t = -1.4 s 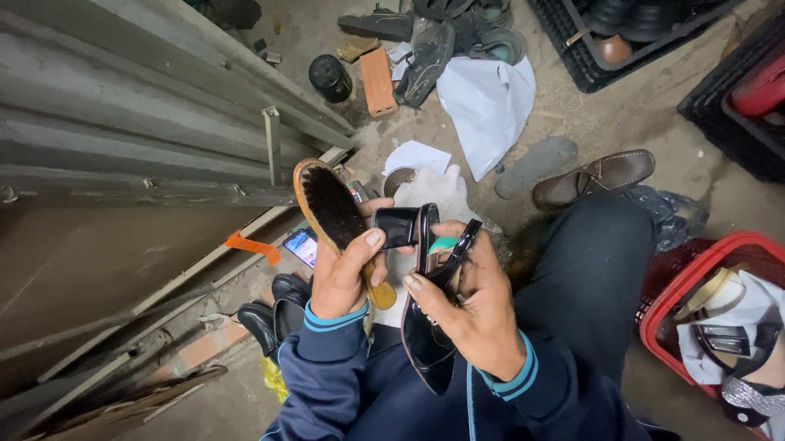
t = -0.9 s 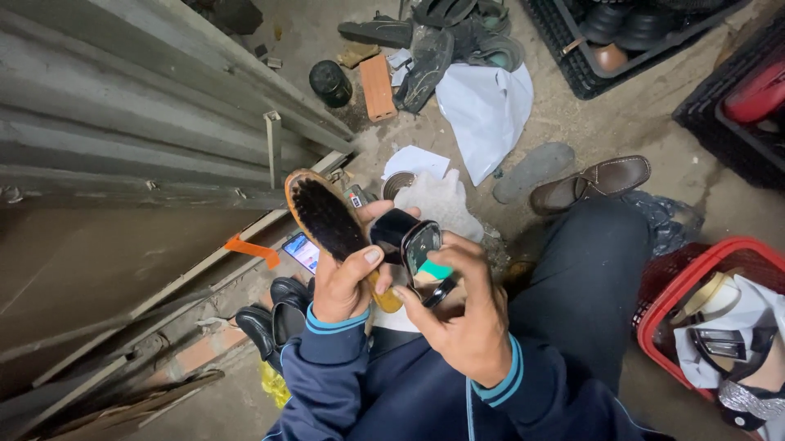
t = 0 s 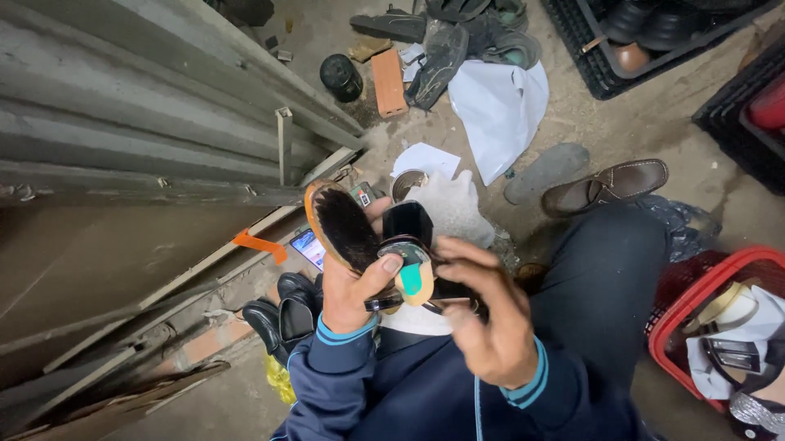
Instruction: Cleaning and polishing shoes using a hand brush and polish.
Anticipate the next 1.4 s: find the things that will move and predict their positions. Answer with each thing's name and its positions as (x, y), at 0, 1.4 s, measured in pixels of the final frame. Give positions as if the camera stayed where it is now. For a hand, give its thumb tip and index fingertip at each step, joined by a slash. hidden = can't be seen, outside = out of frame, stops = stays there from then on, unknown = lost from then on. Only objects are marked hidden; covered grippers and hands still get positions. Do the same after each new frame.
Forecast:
wooden shoe brush: (346, 235) (385, 276)
black patent slingback heel: (411, 263) (456, 274)
left hand: (397, 257)/(383, 202) (427, 317)/(415, 251)
right hand: (455, 307)/(444, 269) (473, 258)/(480, 213)

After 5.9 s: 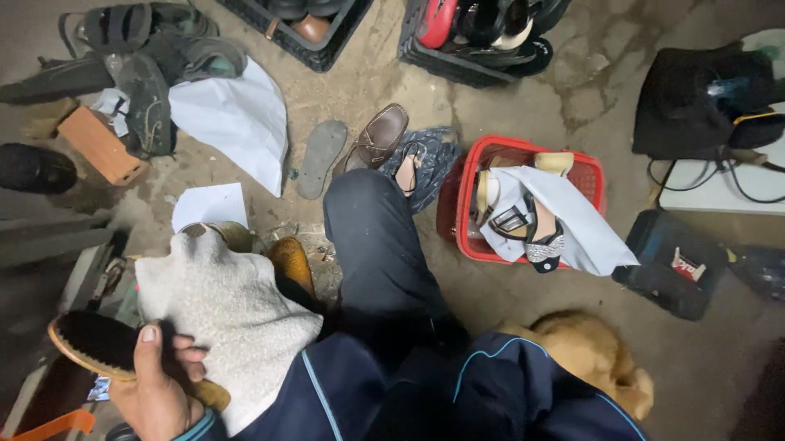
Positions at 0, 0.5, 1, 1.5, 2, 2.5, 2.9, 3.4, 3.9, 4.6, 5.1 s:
wooden shoe brush: (120, 354) (125, 351) (124, 353) (131, 357) (132, 347) (146, 325) (156, 308) (131, 349) (159, 297) (179, 320) (141, 399)
silver-strap block-heel sandal: (543, 230) (543, 230) (543, 230) (543, 230) (547, 228) (544, 234) (560, 244) (218, 308) (253, 304) (230, 319) (218, 329)
left hand: (152, 329)/(173, 340) (153, 327)/(170, 334) (156, 330)/(175, 340) (161, 332)/(181, 339) (161, 322)/(180, 334) (176, 303)/(193, 314) (188, 287)/(205, 302) (88, 359)/(170, 359) (175, 322)/(154, 305) (209, 322)/(177, 307) (147, 414)/(125, 379)

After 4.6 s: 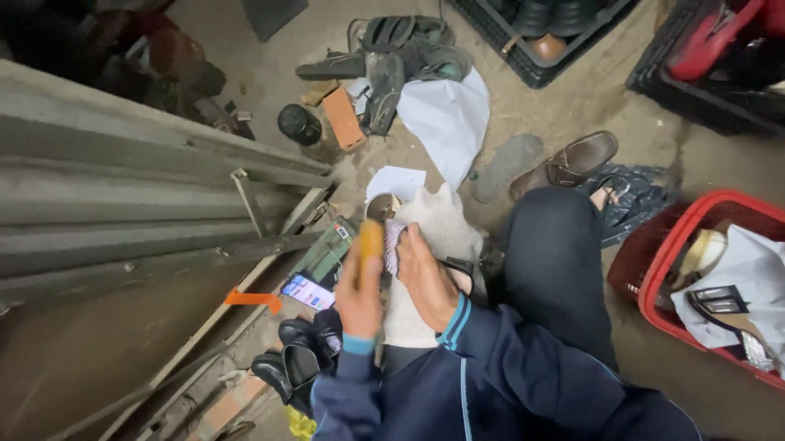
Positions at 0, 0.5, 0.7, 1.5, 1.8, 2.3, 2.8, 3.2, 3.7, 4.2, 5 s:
wooden shoe brush: (369, 252) (326, 298) (404, 299) (398, 280) (367, 263) (369, 267) (372, 269) (328, 245) (416, 283) (416, 283) (395, 277)
silver-strap block-heel sandal: (423, 260) (417, 262) (428, 289) (435, 296) (435, 288) (439, 292) (434, 293) (442, 295) (440, 259) (443, 257) (458, 272)
left hand: (388, 262)/(369, 243) (328, 310)/(321, 280) (410, 311)/(397, 274) (400, 293)/(378, 261) (380, 288)/(358, 256) (381, 288)/(359, 257) (381, 292)/(361, 259) (340, 252)/(316, 227) (434, 310)/(421, 279) (429, 305)/(410, 272) (371, 266)/(403, 241)
right hand: (410, 218)/(396, 219) (410, 271)/(415, 285) (435, 267)/(444, 299) (438, 271)/(435, 300) (430, 274)/(426, 306) (419, 278)/(437, 310) (410, 284)/(440, 311) (435, 204)/(420, 241) (462, 237)/(467, 213) (484, 222)/(455, 233) (513, 204)/(471, 273)

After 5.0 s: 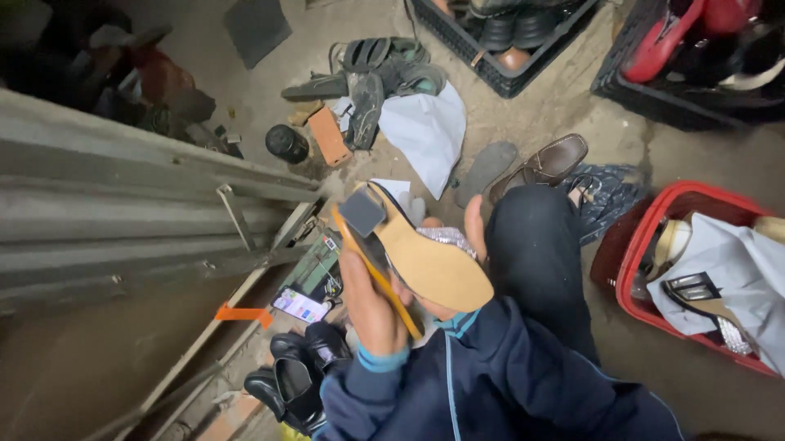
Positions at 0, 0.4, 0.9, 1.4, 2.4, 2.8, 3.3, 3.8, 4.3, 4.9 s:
wooden shoe brush: (374, 269) (393, 294) (360, 268) (355, 264) (384, 269) (380, 272) (376, 254) (356, 241) (438, 282) (440, 302)
silver-strap block-heel sandal: (423, 251) (426, 254) (391, 256) (401, 276) (407, 269) (402, 254) (399, 256) (418, 253) (415, 223) (427, 205)
left hand: (351, 260)/(382, 236) (372, 265)/(399, 256) (374, 285)/(352, 251) (360, 284)/(343, 252) (389, 287)/(371, 253) (381, 280)/(363, 252) (378, 262)/(361, 232) (374, 258)/(349, 220) (439, 300)/(418, 262) (438, 315)/(418, 287)
right hand: (479, 196)/(443, 260) (477, 221)/(473, 217) (379, 311)/(396, 308) (450, 266)/(443, 253) (443, 238)/(399, 274) (421, 271)/(409, 244) (411, 286)/(404, 251) (432, 233)/(413, 251) (451, 216)/(411, 221) (457, 206)/(428, 214)

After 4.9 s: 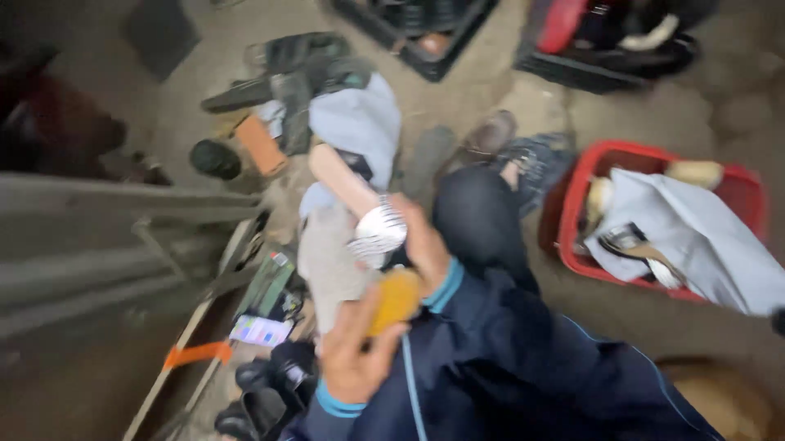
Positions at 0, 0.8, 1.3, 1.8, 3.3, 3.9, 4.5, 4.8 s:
wooden shoe brush: (392, 304) (313, 272) (303, 272) (296, 273) (253, 318) (365, 325) (338, 339) (324, 340)
silver-strap block-heel sandal: (363, 206) (502, 130) (517, 175) (532, 185) stops
silver-strap block-heel sandal: (640, 254) (640, 254) (640, 254) (633, 256) (323, 218) (345, 255) (321, 277) (312, 292)
left hand: (393, 318)/(368, 293) (321, 308)/(307, 287) unknown
right hand: (394, 202)/(368, 214) (526, 147)/(523, 140) (528, 182)/(531, 191) (617, 248)/(633, 228) (363, 206)/(368, 208) (363, 287)/(373, 234) (358, 263)/(338, 243) (328, 314)/(323, 262)

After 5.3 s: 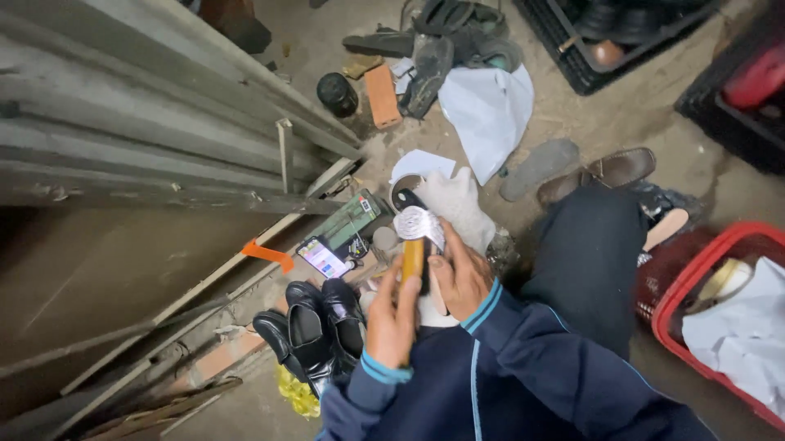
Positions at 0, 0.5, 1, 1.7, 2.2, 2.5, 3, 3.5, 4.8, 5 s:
wooden shoe brush: (412, 269) (420, 256) (430, 293) (411, 225) (421, 247) (399, 215) (394, 242) (394, 232) (402, 185) (410, 173)
silver-strap block-heel sandal: (423, 247) (441, 241) (449, 230) (471, 256) (473, 263) (443, 269) (433, 267) (437, 260) (466, 231) (480, 188)
left hand: (412, 281)/(402, 257) (429, 256)/(414, 243) (435, 314)/(423, 278) (420, 240)/(405, 217) (429, 266)/(422, 230) (401, 232)/(387, 203) (397, 260)/(385, 224) (398, 251)/(383, 217) (407, 196)/(395, 166) (414, 196)/(397, 150)
right hand: (435, 258)/(441, 221) (459, 233)/(450, 210) (465, 212)/(457, 219) (460, 221)/(452, 230) (460, 225)/(451, 237) (441, 287)/(448, 224) (428, 270)/(438, 230) (434, 265)/(442, 226) (430, 214)/(444, 170) (472, 197)/(474, 151)

